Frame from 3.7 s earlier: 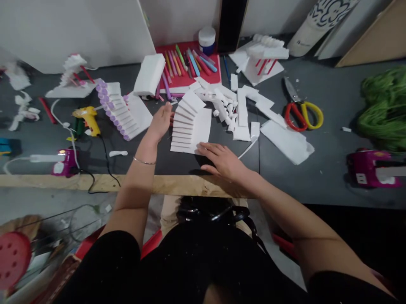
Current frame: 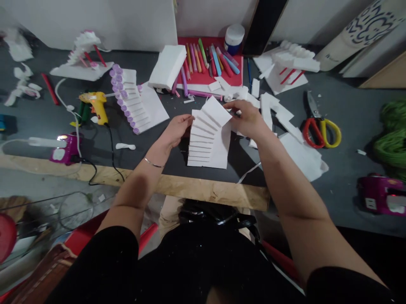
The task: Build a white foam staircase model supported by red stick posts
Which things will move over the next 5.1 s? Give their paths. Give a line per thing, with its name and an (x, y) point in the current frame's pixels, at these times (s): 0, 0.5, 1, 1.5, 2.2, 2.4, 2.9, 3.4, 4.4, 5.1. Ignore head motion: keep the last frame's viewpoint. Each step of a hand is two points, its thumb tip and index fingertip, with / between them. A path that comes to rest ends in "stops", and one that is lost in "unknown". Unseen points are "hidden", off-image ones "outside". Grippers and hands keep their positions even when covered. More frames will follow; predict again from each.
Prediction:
white foam staircase model: (209, 133) (211, 130) (210, 131) (209, 132) (209, 135) (210, 135) (209, 136) (209, 136) (205, 127) (200, 123)
left hand: (197, 118)/(197, 124) (192, 118)/(193, 124) (193, 119)/(194, 124) (192, 118)/(196, 119) (193, 118)/(198, 119) (194, 117)/(199, 119) (201, 103)/(199, 112) (202, 107)/(199, 114) (214, 161)/(216, 151) (198, 161)/(194, 151)

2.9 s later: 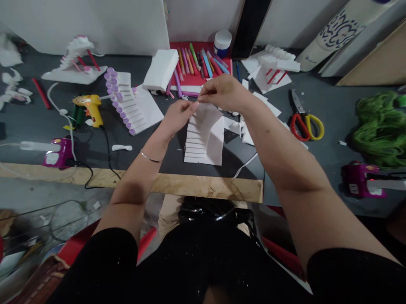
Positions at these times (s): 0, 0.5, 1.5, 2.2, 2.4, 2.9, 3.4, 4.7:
white foam staircase model: (204, 134) (204, 134) (200, 126) (196, 123) (195, 122) (190, 122) (187, 124) (192, 128)
left hand: (195, 103)/(193, 112) (196, 107)/(193, 114) (210, 158)/(212, 149) (195, 159)/(190, 149) (194, 157)/(193, 145) (199, 159)/(196, 150) (208, 161)/(204, 147) (204, 170)/(202, 155)
right hand: (192, 102)/(199, 102) (210, 82)/(214, 87) (222, 131)/(215, 125) (229, 141)/(223, 137) (235, 139)/(229, 136) (211, 140)/(200, 135) (219, 139)/(212, 132) (220, 123)/(219, 126)

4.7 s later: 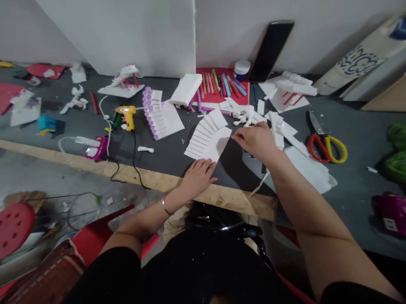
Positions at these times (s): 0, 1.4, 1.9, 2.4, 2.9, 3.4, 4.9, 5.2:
white foam staircase model: (208, 138) (207, 129) stops
red stick: (95, 103) (95, 103) (123, 75) (181, 16) (258, 129) (253, 131) (240, 130) (239, 130)
right hand: (235, 136)/(234, 139) (222, 154)/(217, 149) (221, 154)/(214, 148) (221, 150)/(216, 142) (248, 132)/(246, 143) (246, 136)/(243, 145) unknown

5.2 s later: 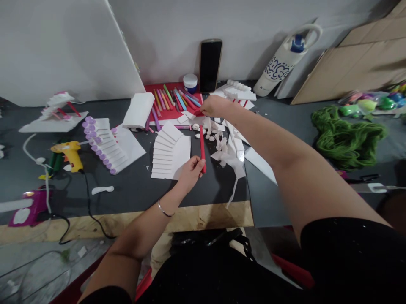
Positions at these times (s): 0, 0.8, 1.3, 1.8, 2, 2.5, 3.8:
red paper sheet: (178, 106) (178, 106) (179, 107) (177, 106) (177, 105) (176, 106) (189, 107)
left hand: (208, 157)/(200, 168) (209, 157)/(201, 168) (209, 158)/(202, 168) (208, 158)/(204, 168) (207, 160)/(205, 167) (205, 159)/(203, 163) (188, 109)/(190, 110)
right hand: (204, 112)/(203, 117) (201, 110)/(199, 110) (201, 106)/(199, 108) (198, 105)/(194, 108) (200, 104)/(198, 109) (200, 109)/(198, 109) (197, 111)/(201, 104)

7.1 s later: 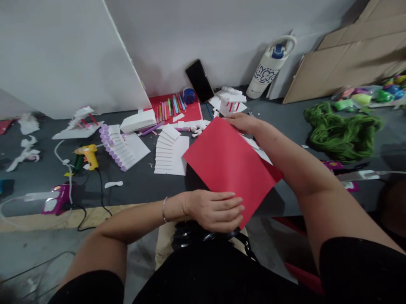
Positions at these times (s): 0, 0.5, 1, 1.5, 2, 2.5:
red paper sheet: (232, 169) (212, 162) (209, 159) (212, 154) (207, 151) (204, 148)
left hand: (235, 226)/(234, 226) (215, 206)/(219, 204) (214, 200)/(217, 200) (205, 195)/(209, 191) (203, 178)/(195, 169) (209, 177)/(202, 168)

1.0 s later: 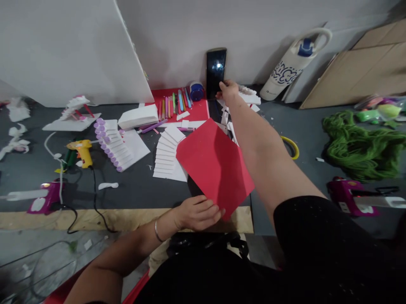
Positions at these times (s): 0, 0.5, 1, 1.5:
red paper sheet: (215, 166) (219, 161) (214, 158) (212, 156)
black smartphone: (213, 79) (219, 86) stops
left hand: (218, 214)/(221, 214) (208, 207)/(212, 202) (208, 190)/(199, 177) (215, 190)/(207, 177)

